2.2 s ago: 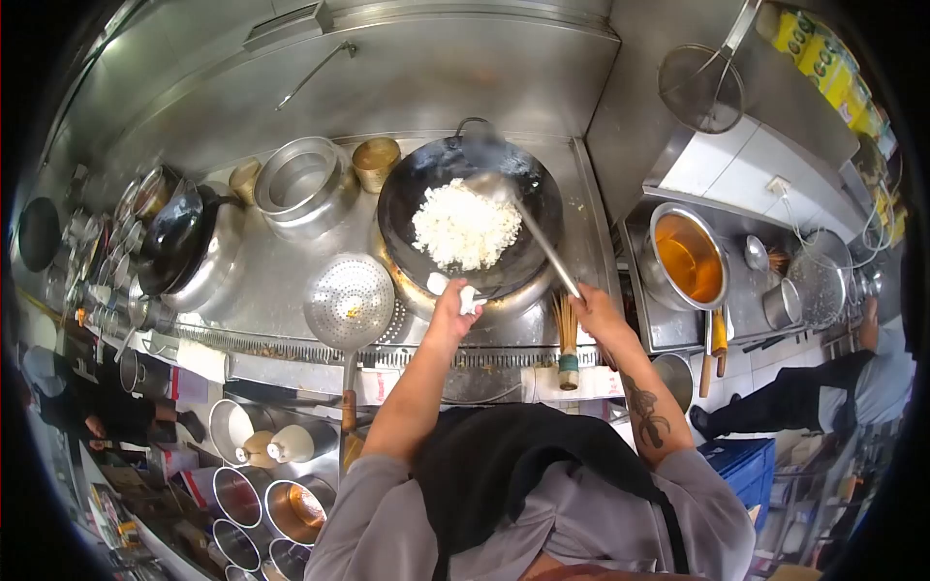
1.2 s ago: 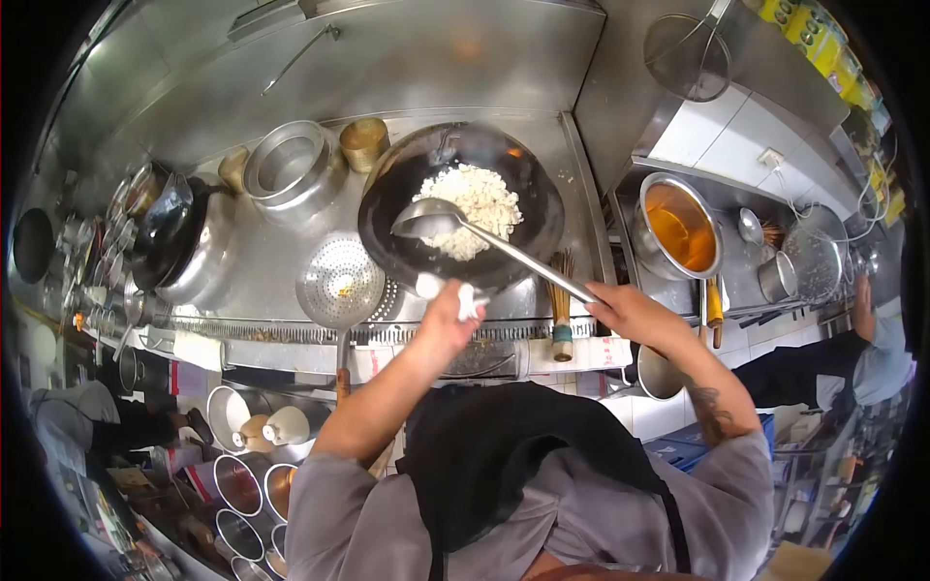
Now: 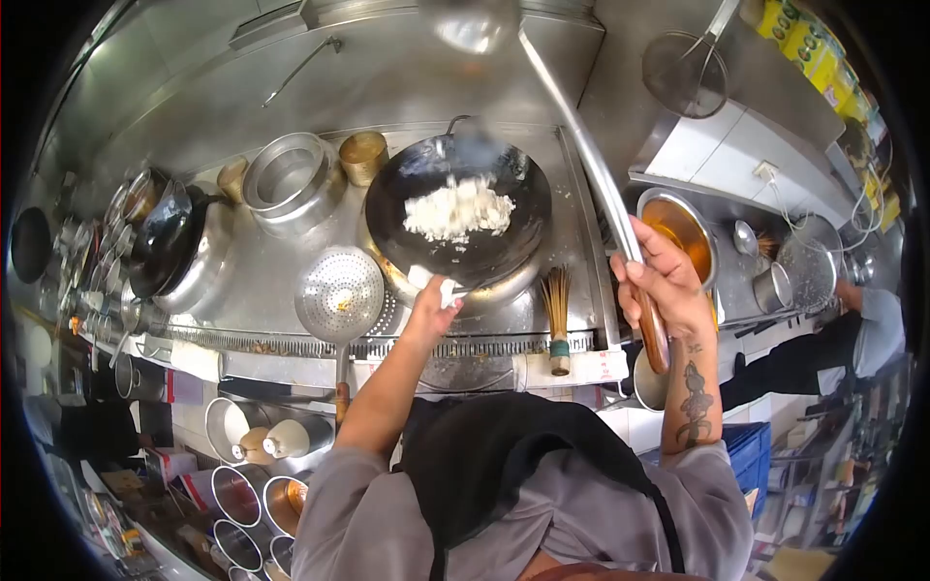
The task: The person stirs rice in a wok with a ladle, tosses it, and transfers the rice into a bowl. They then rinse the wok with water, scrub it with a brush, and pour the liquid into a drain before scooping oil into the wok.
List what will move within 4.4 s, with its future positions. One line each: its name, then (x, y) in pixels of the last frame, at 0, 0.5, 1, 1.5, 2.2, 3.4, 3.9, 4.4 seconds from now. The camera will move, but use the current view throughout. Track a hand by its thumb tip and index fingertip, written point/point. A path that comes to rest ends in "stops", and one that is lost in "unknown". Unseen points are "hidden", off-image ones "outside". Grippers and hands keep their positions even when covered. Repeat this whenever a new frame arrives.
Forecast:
long steel ladle with wooden handle: (584, 145) (499, 236) (515, 233) (506, 270) (528, 267) (533, 264) (527, 224) (545, 241)
white cloth: (436, 285) (425, 310) (443, 338) (475, 232) (515, 230) (507, 211) (545, 262) (537, 208)
left hand: (443, 274)/(449, 275) (423, 294)/(434, 297) (426, 322)/(452, 321) (494, 227)/(495, 227) (526, 215)/(529, 221) (516, 193)/(516, 196) (570, 269)/(560, 263) (560, 201)/(551, 204)
right hand: (634, 262)/(620, 223) (527, 282)/(517, 284) (539, 327)/(539, 311) (549, 360)/(556, 352) (560, 357)/(562, 344) (578, 386)/(575, 381) (555, 312)/(562, 302) (556, 345)/(558, 343)

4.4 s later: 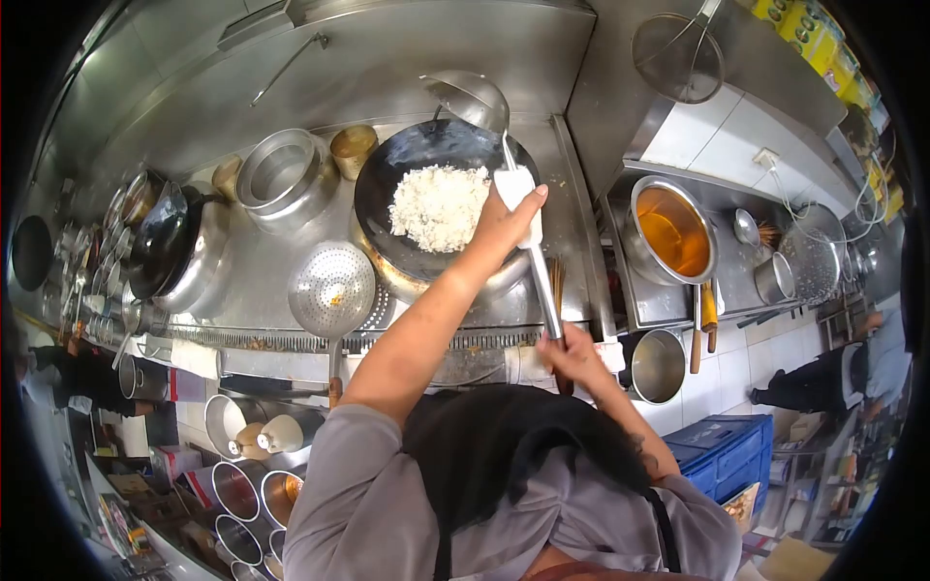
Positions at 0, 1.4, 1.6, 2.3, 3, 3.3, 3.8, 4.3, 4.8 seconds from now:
black wok: (446, 200) (444, 199) (445, 201) (447, 217) (450, 227) (444, 202) stops
long steel ladle with wooden handle: (529, 232) (469, 228) (501, 252) (515, 262) (530, 247) (565, 136) (473, 230) (504, 202) (505, 252)
white cloth: (517, 199) (427, 272) (432, 274) (434, 295) (441, 336) (426, 273) (429, 273) stops
white rice: (440, 208) (433, 206) (436, 218) (444, 220) (442, 186) (438, 208) (427, 210) (433, 206) (437, 224)
left hand: (540, 191)/(532, 194) (438, 256)/(443, 260) (441, 263)/(446, 266) (442, 291)/(448, 293) (446, 326)/(453, 326) (433, 266)/(437, 265) (437, 263)/(441, 264) (438, 260)/(440, 262) (441, 270)/(445, 272)
right hand: (541, 340)/(544, 338) (485, 246)/(487, 255) (542, 292)/(546, 284) (561, 303)/(559, 291) (567, 290)/(571, 275) (599, 251)/(584, 214) (493, 268)/(489, 270) (507, 232)/(510, 239) (547, 295)/(547, 282)

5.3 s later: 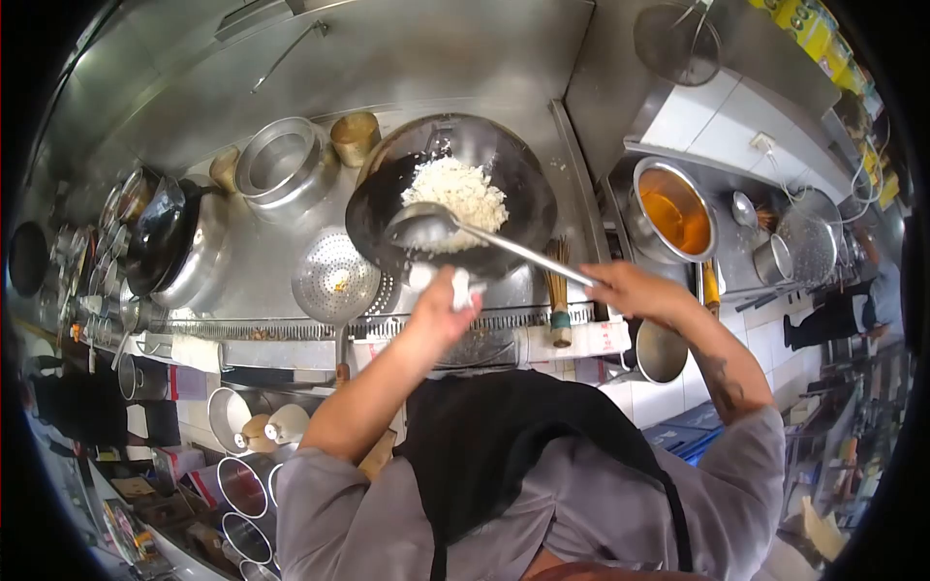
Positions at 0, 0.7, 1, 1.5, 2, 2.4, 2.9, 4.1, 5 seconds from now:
black wok: (452, 198) (455, 198) (456, 193) (447, 178) (446, 179) (447, 178) (447, 179) (460, 210) (448, 181)
long steel ladle with wooden handle: (519, 251) (531, 232) (556, 175) (488, 218) (491, 202) (535, 195) (502, 190) (532, 222) (567, 93)
white cloth: (446, 283) (439, 277) (438, 279) (436, 253) (436, 252) (437, 252) (436, 252) (449, 311) (431, 253)
white rice: (455, 199) (449, 198) (452, 174) (443, 190) (440, 187) (443, 183) (442, 183) (454, 170) (447, 185)
left hand: (452, 264)/(460, 267) (443, 268)/(452, 271) (442, 270)/(448, 272) (443, 242)/(447, 244) (443, 244)/(446, 246) (444, 242)/(446, 244) (446, 241)/(448, 243) (449, 291)/(457, 292) (439, 243)/(443, 244)
right hand: (588, 288)/(578, 265) (574, 276)/(571, 257) (599, 254)/(598, 221) (516, 238)/(502, 242) (510, 239)/(508, 241) (548, 235)/(547, 242) (509, 219)/(511, 225) (587, 271)/(582, 246) (609, 205)/(589, 173)

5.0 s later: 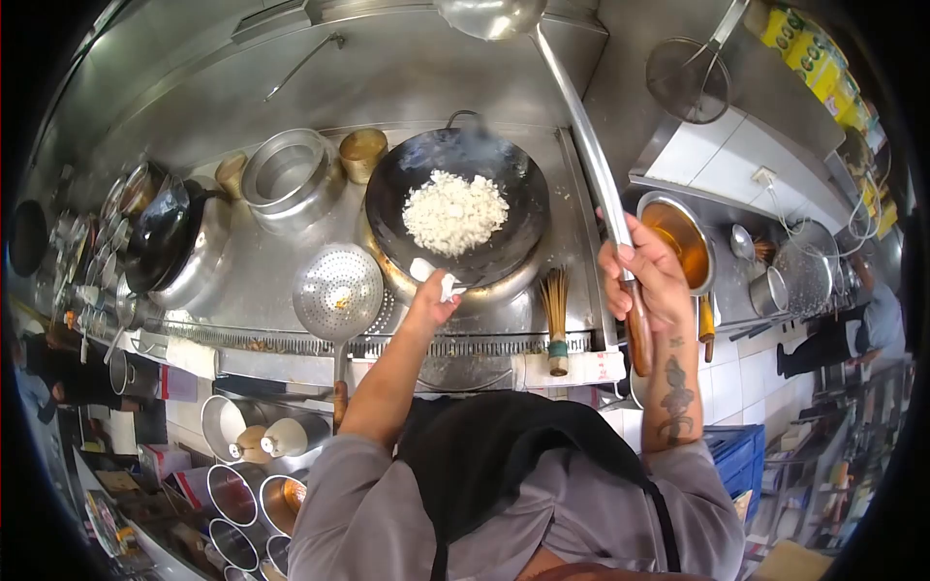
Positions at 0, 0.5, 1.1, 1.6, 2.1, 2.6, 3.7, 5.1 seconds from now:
black wok: (456, 208) (453, 204) (454, 206) (454, 206) (456, 213) (461, 226) (456, 208) (454, 207)
long steel ladle with wooden handle: (586, 138) (492, 235) (521, 255) (536, 219) (533, 257) (526, 277) (590, 147) (512, 220)
white cloth: (436, 279) (438, 277) (439, 278) (439, 278) (443, 283) (444, 299) (435, 278) (438, 278)
white rice: (455, 212) (447, 218) (444, 215) (450, 212) (461, 231) (464, 229) (453, 209) (450, 213)
left hand: (444, 269)/(448, 271) (444, 268)/(447, 271) (445, 267)/(449, 270) (446, 266)/(449, 269) (455, 279)/(458, 279) (455, 289)/(461, 288) (444, 271)/(448, 273) (449, 266)/(450, 269)
right hand: (618, 250)/(601, 217) (521, 285)/(517, 288) (544, 299)/(539, 301) (539, 248)/(541, 247) (580, 306)/(575, 287) (590, 323)/(580, 298) (623, 260)/(613, 223) (517, 249)/(522, 249)

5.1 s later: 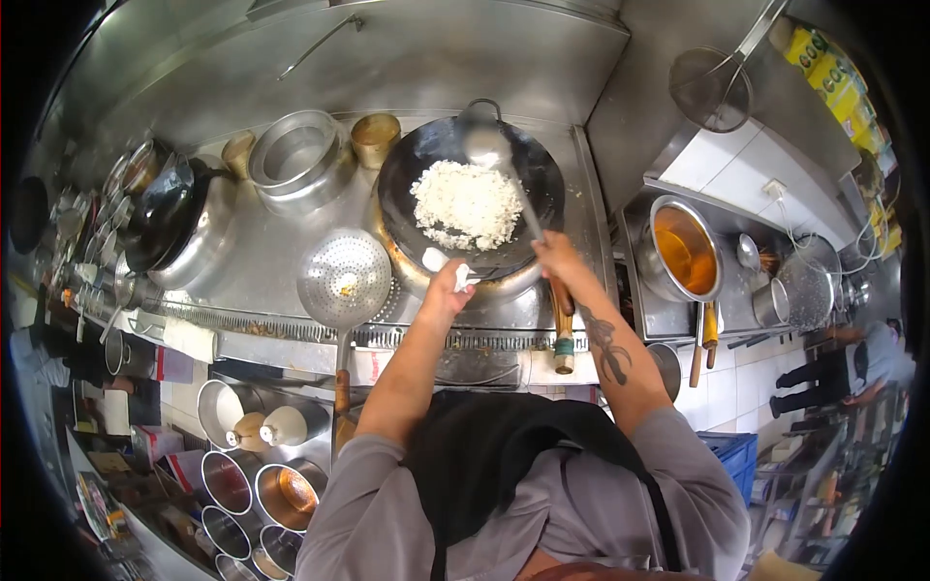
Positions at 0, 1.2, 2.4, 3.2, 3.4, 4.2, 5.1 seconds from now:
black wok: (471, 198) (486, 230) (473, 198) (472, 199) (472, 199) (482, 232) (478, 206)
long steel ladle with wooden handle: (529, 215) (568, 243) (514, 246) (507, 231) (529, 268) (554, 252) (630, 165)
white cloth: (450, 269) (464, 326) (454, 271) (455, 270) (454, 270) (463, 343) (448, 277)
white rice: (466, 203) (490, 191) (463, 211) (460, 208) (465, 220) (489, 187) (477, 203)
left hand: (462, 257)/(462, 261) (468, 309)/(476, 312) (462, 259)/(466, 263) (463, 259)/(466, 262) (464, 258)/(467, 262) (470, 323)/(476, 327) (458, 269)/(463, 272)
right hand: (533, 244)/(536, 245) (616, 295)/(614, 272) (540, 268)/(527, 270) (525, 266)/(525, 262) (569, 312)/(564, 293) (602, 304)/(602, 283) (652, 283)/(653, 244)

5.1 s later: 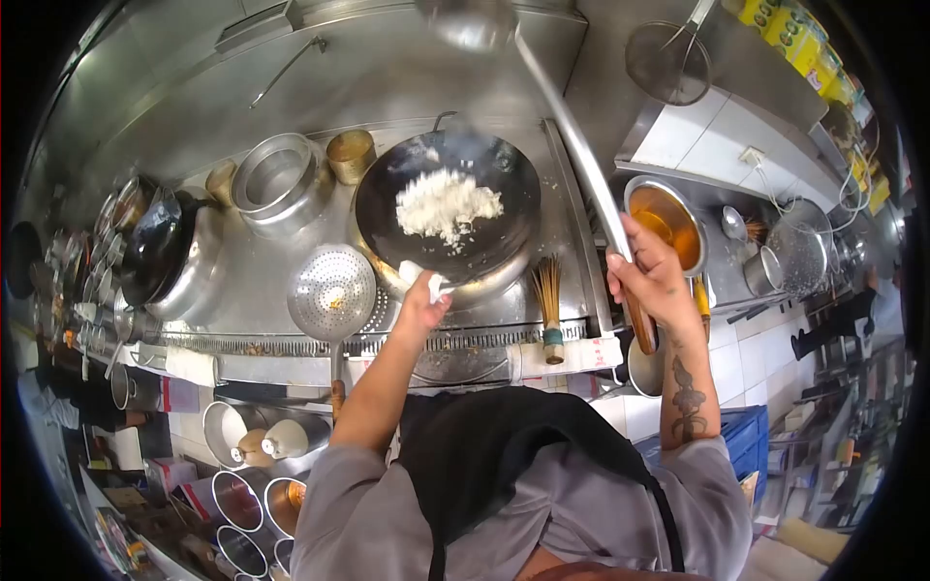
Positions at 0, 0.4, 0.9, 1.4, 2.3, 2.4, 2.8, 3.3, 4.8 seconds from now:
long steel ladle with wooden handle: (577, 145) (487, 232) (470, 243) (517, 218) (520, 267) (528, 249) (529, 281) (564, 181) (495, 262)
white cloth: (426, 279) (431, 272) (432, 272) (433, 273) (436, 288) (444, 302) (438, 313) (427, 290) (429, 272)
white rice: (446, 205) (438, 213) (438, 209) (438, 208) (459, 236) (457, 229) (450, 229) (448, 187) (438, 217)
left hand: (435, 270)/(441, 273) (440, 261)/(443, 263) (440, 261)/(443, 264) (440, 260)/(443, 263) (445, 287)/(455, 290) (450, 298)/(458, 301) (446, 290)/(453, 293) (435, 283)/(439, 286) (440, 261)/(442, 262)
right hand: (613, 259)/(612, 221) (517, 263)/(501, 266) (500, 280)/(493, 279) (538, 262)/(537, 259) (580, 302)/(570, 279) (578, 294)/(571, 272) (622, 321)/(607, 293) (607, 265)/(610, 230) (550, 306)/(544, 288)

